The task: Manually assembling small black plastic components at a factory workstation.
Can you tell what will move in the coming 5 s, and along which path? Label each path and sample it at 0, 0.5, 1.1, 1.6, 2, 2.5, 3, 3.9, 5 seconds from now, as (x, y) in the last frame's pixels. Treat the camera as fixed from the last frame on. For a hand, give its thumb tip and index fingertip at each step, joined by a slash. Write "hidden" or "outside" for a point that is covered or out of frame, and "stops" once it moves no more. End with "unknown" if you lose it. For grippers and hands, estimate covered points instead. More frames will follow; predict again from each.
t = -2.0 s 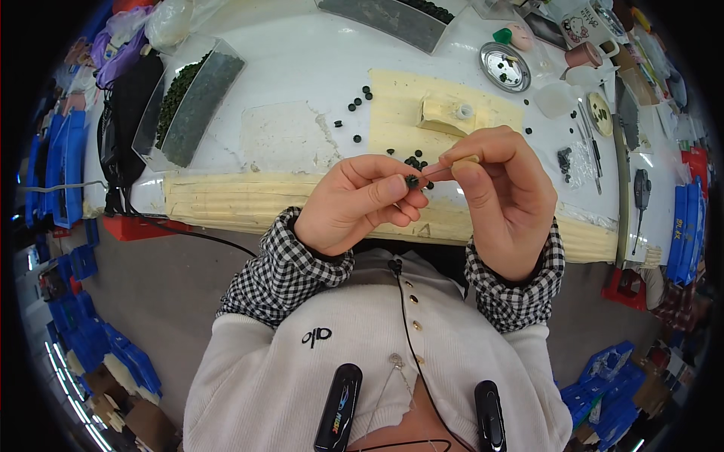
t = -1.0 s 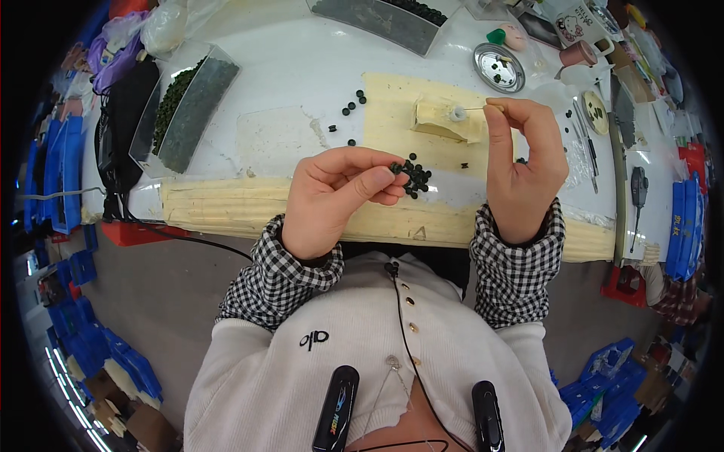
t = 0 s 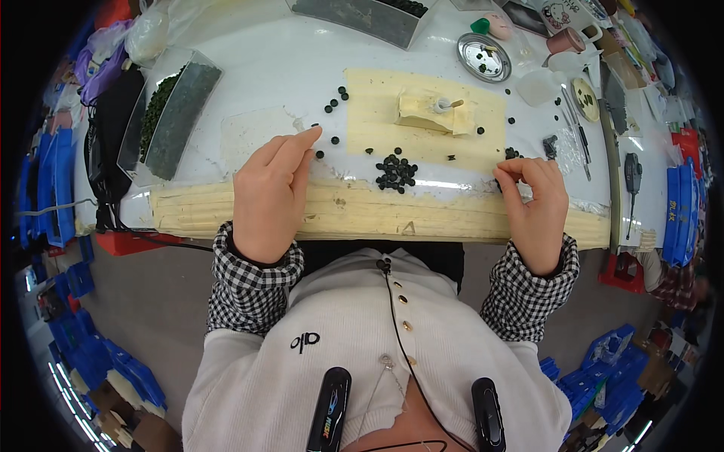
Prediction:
small black plastic wheel: (369, 150) (370, 150) (389, 169) (389, 185) (385, 169) (392, 168) (389, 165) (387, 166) (402, 174)
small black plastic disc: (498, 183) hidden hidden (449, 176) (423, 170) (420, 167) (419, 163) (416, 163) (409, 170)
left hand: (310, 154)/(315, 139) (358, 159)/(362, 147) (370, 173)/(377, 158) (373, 188)/(385, 172) (376, 174)/(391, 156) (382, 172)/(397, 155) (380, 169)/(398, 154) (378, 170)/(396, 155) (389, 187)/(397, 163)
right hand: (506, 174)/(511, 169) (499, 182)/(505, 178) (488, 179)/(491, 172) (456, 187)/(451, 168) (426, 185)/(421, 158) (425, 184)/(422, 157) (427, 177)/(421, 158) (424, 174)/(428, 159) (417, 182)/(417, 166)

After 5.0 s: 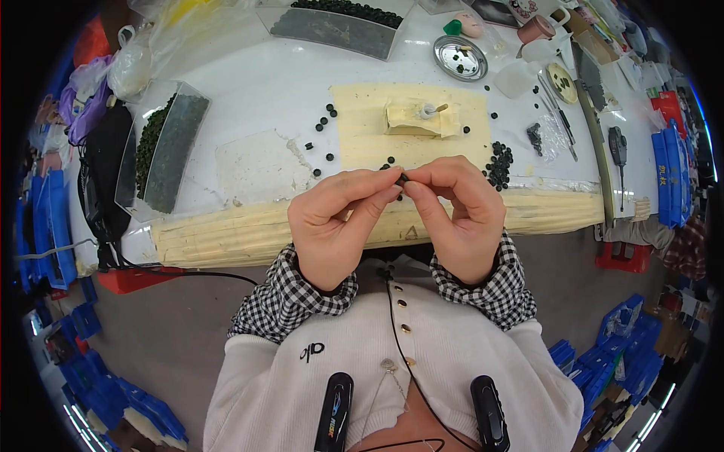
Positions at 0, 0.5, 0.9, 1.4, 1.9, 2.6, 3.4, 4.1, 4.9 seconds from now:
right hand: (414, 188)/(412, 173) (422, 190)/(406, 177) (416, 198)/(405, 178) (414, 198)/(405, 173) (409, 208)/(401, 182) (414, 207)/(408, 177) stops

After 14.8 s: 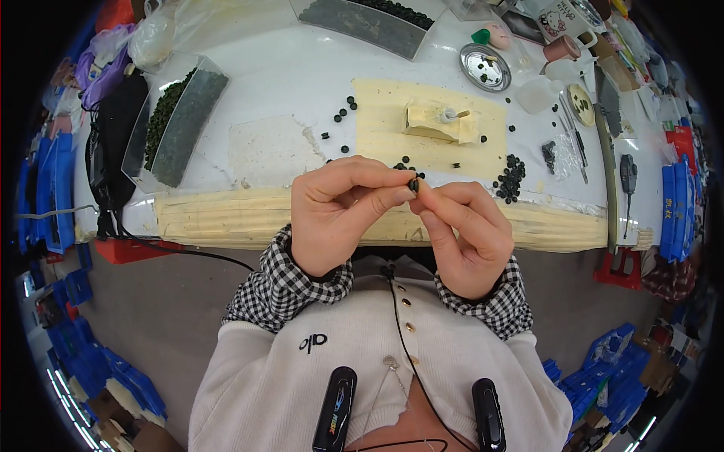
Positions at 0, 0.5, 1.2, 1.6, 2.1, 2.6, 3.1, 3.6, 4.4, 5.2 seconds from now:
needle applicator with wooden handle: (459, 115) (459, 115) (469, 110) (461, 171) (450, 173) (446, 171) (479, 113) (458, 114) stops
small black plastic wheel: (412, 184) (413, 184) (392, 162) (399, 171) (401, 172) (401, 172) (394, 165) (398, 169) (403, 178) (405, 187)
small black plastic disc: (415, 184) (416, 184) (393, 162) (400, 171) (402, 173) (402, 172) (396, 165) (400, 169) (406, 178) (409, 187)
left hand: (400, 195)/(406, 178) (400, 195)/(406, 175) (371, 165)/(397, 157) (378, 174)/(405, 161) (382, 176)/(407, 162) (380, 175)/(405, 161) (383, 175)/(393, 157) (386, 180)/(387, 159) (388, 188)/(392, 169) (393, 197)/(397, 180)

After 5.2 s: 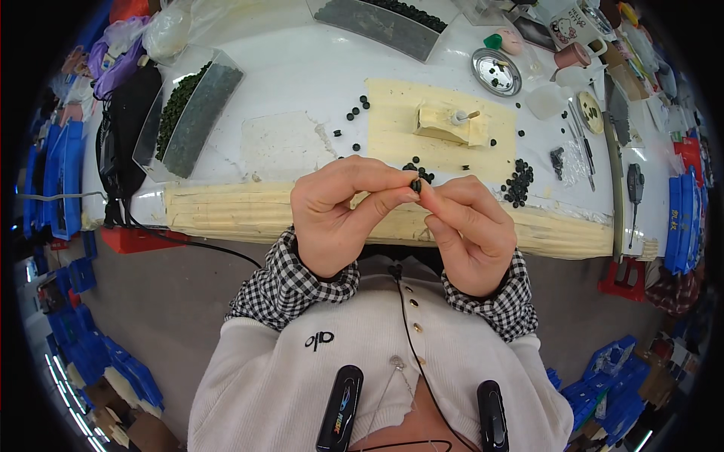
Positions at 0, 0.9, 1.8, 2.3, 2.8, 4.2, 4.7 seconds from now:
small black plastic wheel: (415, 185) (415, 188) (416, 186) (417, 186) (414, 182) (410, 178) (342, 136)
small black plastic disc: (419, 185) (418, 188) (419, 186) (419, 186) (416, 182) (412, 178) (343, 136)
left hand: (403, 195)/(407, 179) (402, 197)/(406, 175) (403, 196)/(406, 175) (402, 196)/(407, 178) (400, 194)/(402, 176) (396, 188)/(400, 173) (336, 145)/(338, 133)
right hand: (425, 219)/(419, 188) (428, 221)/(420, 190) (429, 217)/(422, 186) (434, 217)/(428, 185) (446, 208)/(445, 200) (423, 210)/(419, 177) (485, 181)/(489, 157)

